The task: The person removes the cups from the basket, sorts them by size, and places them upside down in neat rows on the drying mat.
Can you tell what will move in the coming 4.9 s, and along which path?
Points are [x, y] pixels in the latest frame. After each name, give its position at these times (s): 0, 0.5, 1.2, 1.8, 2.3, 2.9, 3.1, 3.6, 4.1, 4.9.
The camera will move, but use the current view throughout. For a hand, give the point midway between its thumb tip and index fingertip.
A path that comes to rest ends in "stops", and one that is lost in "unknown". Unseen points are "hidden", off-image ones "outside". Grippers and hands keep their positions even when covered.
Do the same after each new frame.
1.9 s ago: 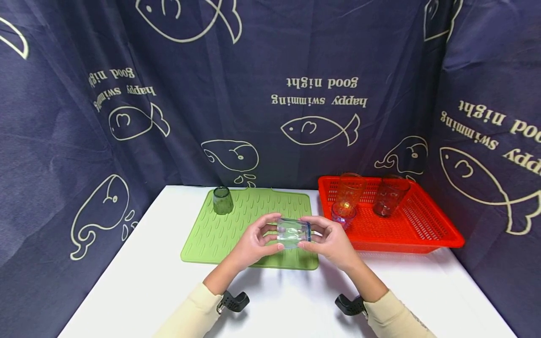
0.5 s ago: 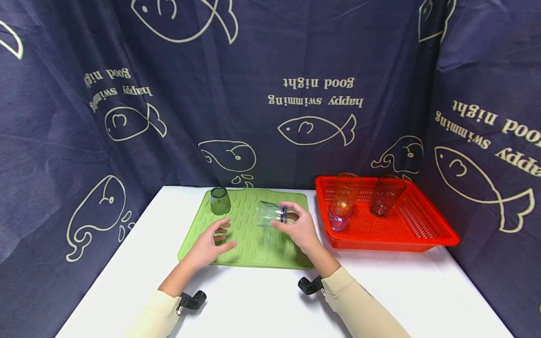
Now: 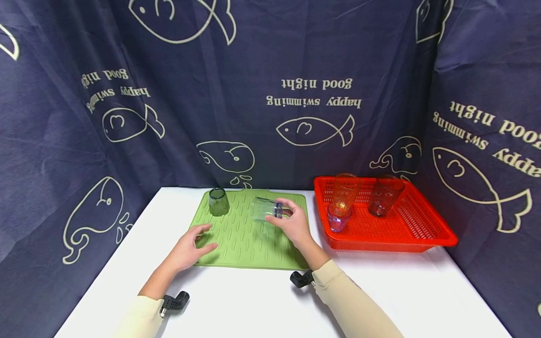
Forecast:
small clear blue-tinted cup: [267, 210] [263, 207] [263, 204] [262, 202] [259, 199] [255, 199] stops
left hand: [213, 235] [197, 238] [193, 246] stops
right hand: [271, 210] [265, 206] [266, 201] [265, 197] [261, 192] [255, 191] [254, 190] [252, 193] stops

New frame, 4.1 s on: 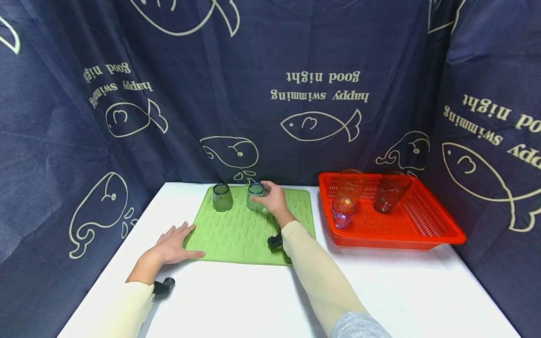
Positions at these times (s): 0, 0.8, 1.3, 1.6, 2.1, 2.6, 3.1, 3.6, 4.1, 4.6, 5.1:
right hand: [256, 190] [255, 191] [258, 193] [261, 195] [269, 204] [281, 216] [290, 232] [304, 239] [331, 232] [353, 221] [362, 210]

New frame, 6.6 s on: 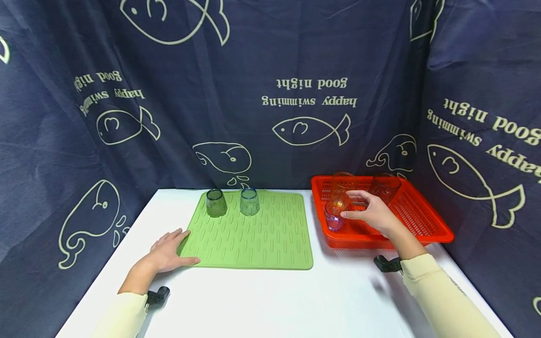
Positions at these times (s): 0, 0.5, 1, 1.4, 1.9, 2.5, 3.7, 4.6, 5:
small clear blue-tinted cup: [336, 215] [336, 215] [336, 215] [336, 215] [336, 215] [336, 215] [340, 213] [342, 206] [334, 208]
left hand: [192, 248] [203, 243] [219, 239] [230, 239] [239, 239] [250, 238] [272, 232] [275, 221] [278, 218]
right hand: [345, 203] [344, 208] [344, 210] [343, 212] [342, 214] [340, 216] [342, 211] [345, 201] [336, 203]

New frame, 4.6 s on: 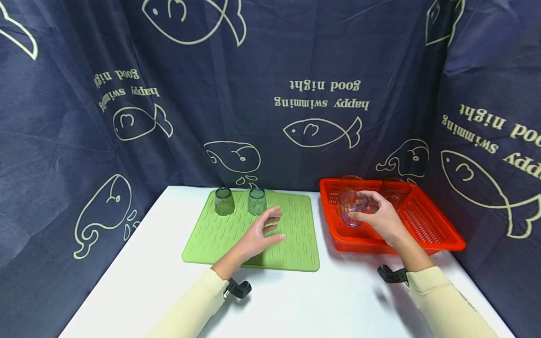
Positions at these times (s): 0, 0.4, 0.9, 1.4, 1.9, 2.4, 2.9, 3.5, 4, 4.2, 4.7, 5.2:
small clear blue-tinted cup: [353, 208] [344, 210] [331, 214] [317, 212] [311, 215] [309, 217] [308, 219] [303, 218] [299, 220] [299, 221] [296, 218] [291, 208]
left hand: [284, 222] [286, 219] [291, 215] [293, 213] [297, 213] [299, 215] [299, 218] [291, 217] [288, 219] [287, 220] [283, 217] [273, 219]
right hand: [354, 204] [346, 206] [331, 209] [318, 212] [309, 217] [304, 221] [303, 220] [306, 217] [305, 221] [304, 222] [301, 219] [296, 208]

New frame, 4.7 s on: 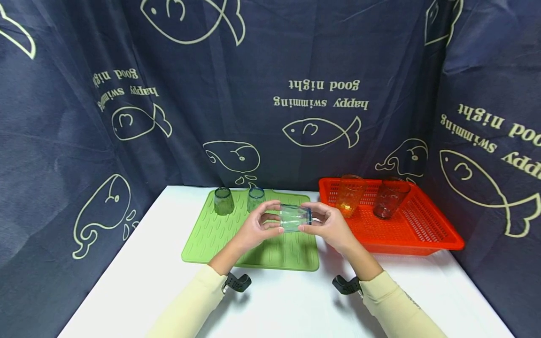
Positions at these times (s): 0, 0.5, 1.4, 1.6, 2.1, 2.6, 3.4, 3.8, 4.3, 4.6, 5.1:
small clear blue-tinted cup: [295, 218] [290, 208] [287, 199] [286, 199] [288, 202] stops
left hand: [283, 217] [272, 219] [248, 227] [243, 229] [228, 233] [212, 236] [202, 243] stops
right hand: [300, 218] [295, 208] [289, 197] [289, 196] [292, 195] stops

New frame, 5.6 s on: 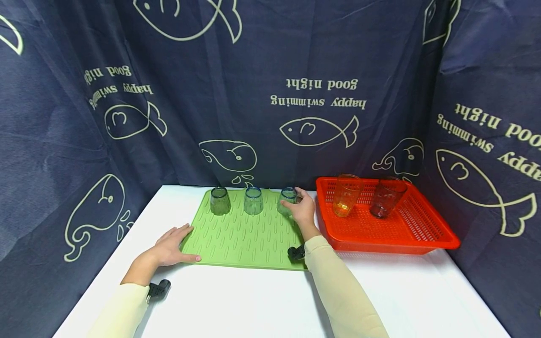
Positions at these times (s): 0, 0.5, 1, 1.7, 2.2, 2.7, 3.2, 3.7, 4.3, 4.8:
right hand: [289, 195] [288, 195] [288, 195] [290, 199] [290, 210] [297, 219] [334, 207] [372, 191] [391, 179] [396, 178]

